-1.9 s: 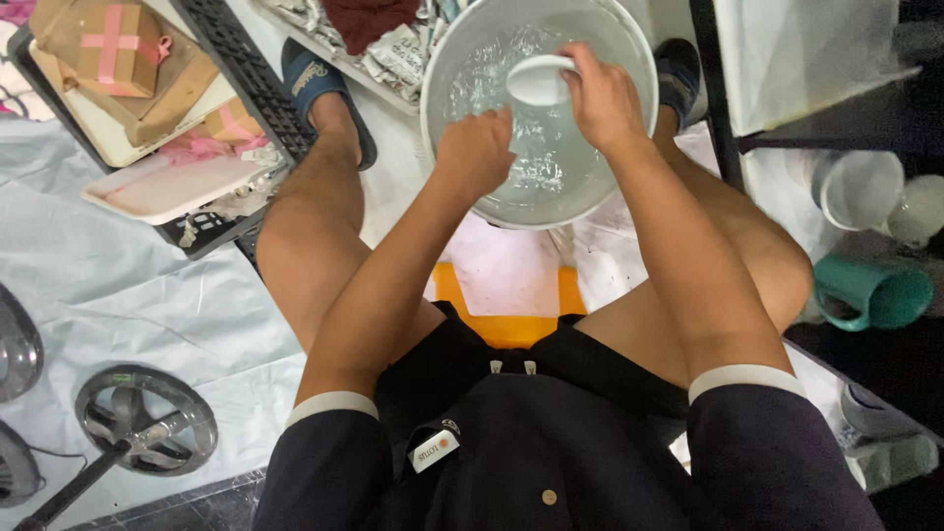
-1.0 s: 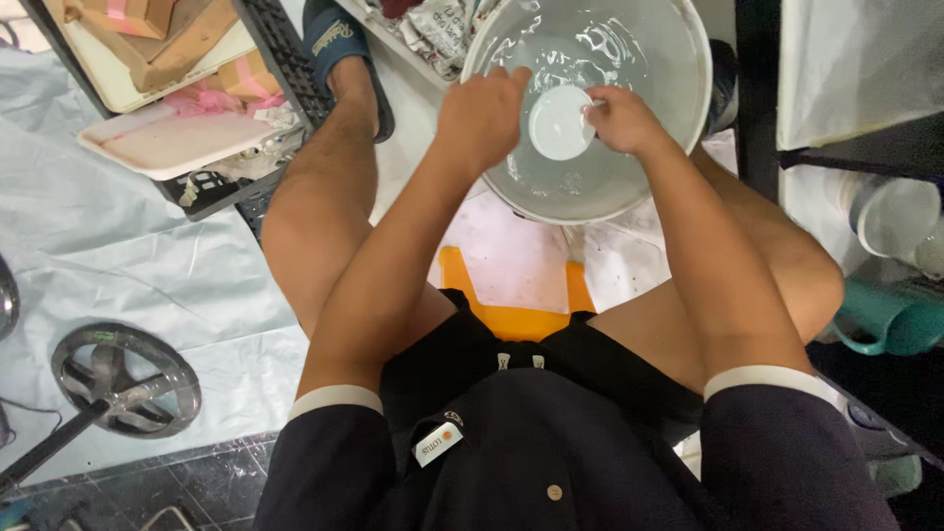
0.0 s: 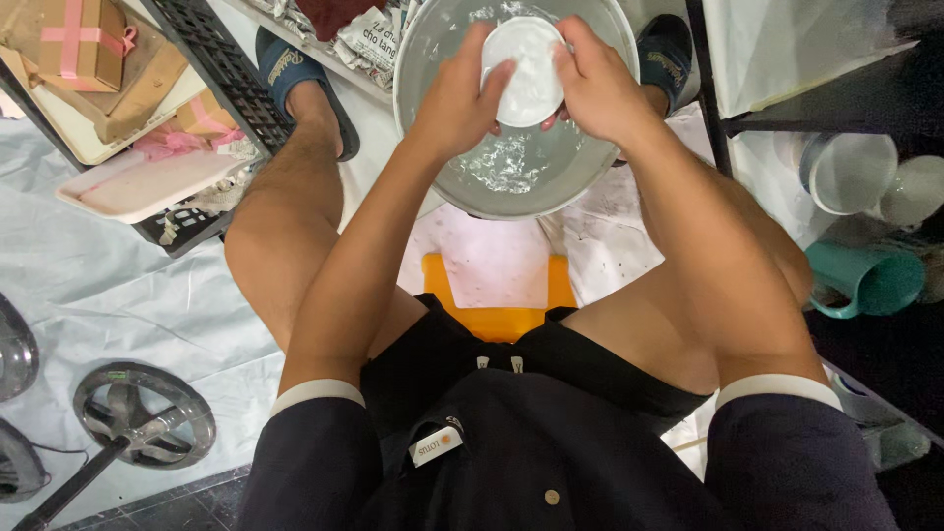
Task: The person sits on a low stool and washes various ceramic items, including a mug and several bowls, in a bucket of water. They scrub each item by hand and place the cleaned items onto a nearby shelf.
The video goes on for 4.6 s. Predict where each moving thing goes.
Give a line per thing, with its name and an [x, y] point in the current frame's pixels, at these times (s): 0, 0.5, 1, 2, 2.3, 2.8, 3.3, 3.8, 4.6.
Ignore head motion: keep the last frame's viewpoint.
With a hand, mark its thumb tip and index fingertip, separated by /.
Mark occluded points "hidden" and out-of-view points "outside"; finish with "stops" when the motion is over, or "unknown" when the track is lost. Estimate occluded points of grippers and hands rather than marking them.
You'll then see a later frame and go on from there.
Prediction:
white ceramic bowl: [524, 69] [525, 70] [517, 67] [515, 155] [521, 134] [517, 104] [516, 92] [523, 84] [528, 44]
left hand: [508, 72]/[496, 42] [506, 74]/[495, 31] [498, 50]/[487, 30] [499, 135]/[495, 123] [506, 117]/[505, 111] [494, 81]/[493, 77] [500, 105]/[494, 68] [510, 90]/[505, 46] [487, 86]/[495, 17]
right hand: [553, 51]/[547, 45] [546, 54]/[538, 42] [540, 74]/[539, 41] [576, 116]/[572, 78] [576, 107]/[573, 72] [527, 101]/[528, 89] [530, 91]/[523, 78] [543, 84]/[529, 65] [551, 49]/[544, 7]

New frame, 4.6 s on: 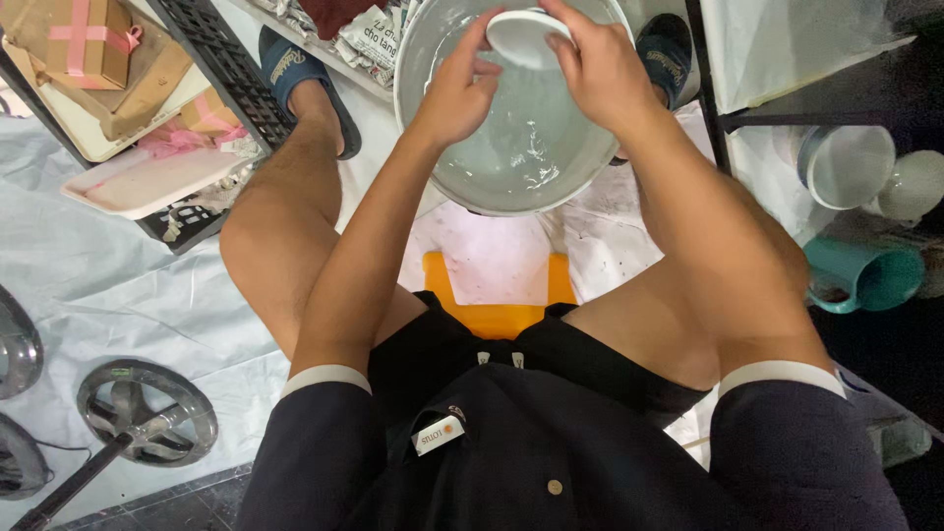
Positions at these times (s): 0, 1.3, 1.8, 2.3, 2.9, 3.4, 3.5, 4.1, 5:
white ceramic bowl: [528, 38] [733, 79] [844, 146] [846, 122] [893, 128] stops
left hand: [488, 82]/[495, 12] [522, 137]/[519, 122] [517, 137]/[521, 118] [512, 141]/[518, 120] [526, 134]/[532, 113] [547, 115]/[558, 86] [543, 114]/[554, 84] [526, 110]/[535, 79] [508, 73]/[513, 47]
right hand: [551, 43]/[543, 1] [743, 102]/[767, 69] [836, 170]/[894, 169] [844, 143]/[882, 126] [847, 152]/[857, 152] outside outside outside outside

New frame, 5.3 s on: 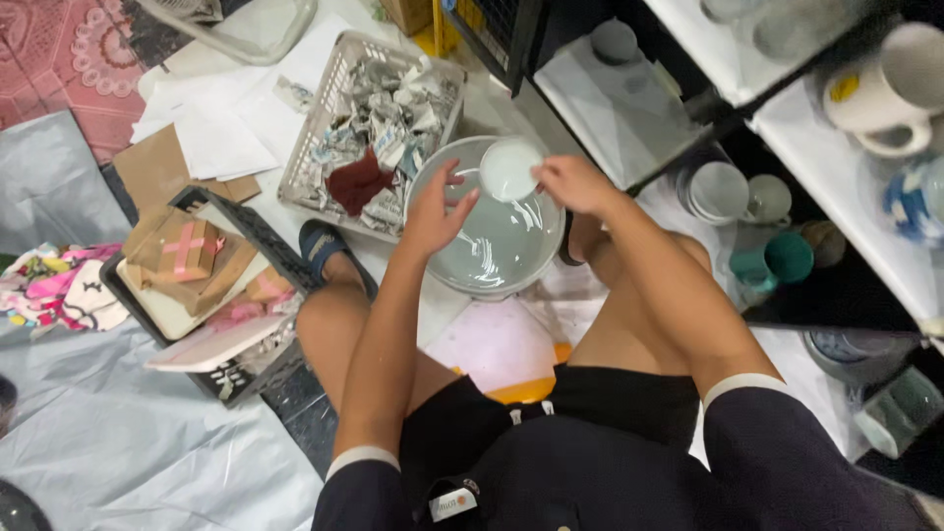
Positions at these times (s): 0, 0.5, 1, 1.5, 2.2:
small dark-rimmed ceramic bowl: [510, 168] [469, 215] [463, 251] [495, 244] [495, 224]
left hand: [473, 194]/[455, 162] [453, 211]/[449, 203] [462, 258]/[456, 252] [485, 240]/[485, 237] [480, 235]/[472, 226]
right hand: [535, 172]/[541, 189] [506, 202]/[501, 191] [497, 211]/[491, 201] [502, 201]/[499, 198] [500, 221]/[496, 225]

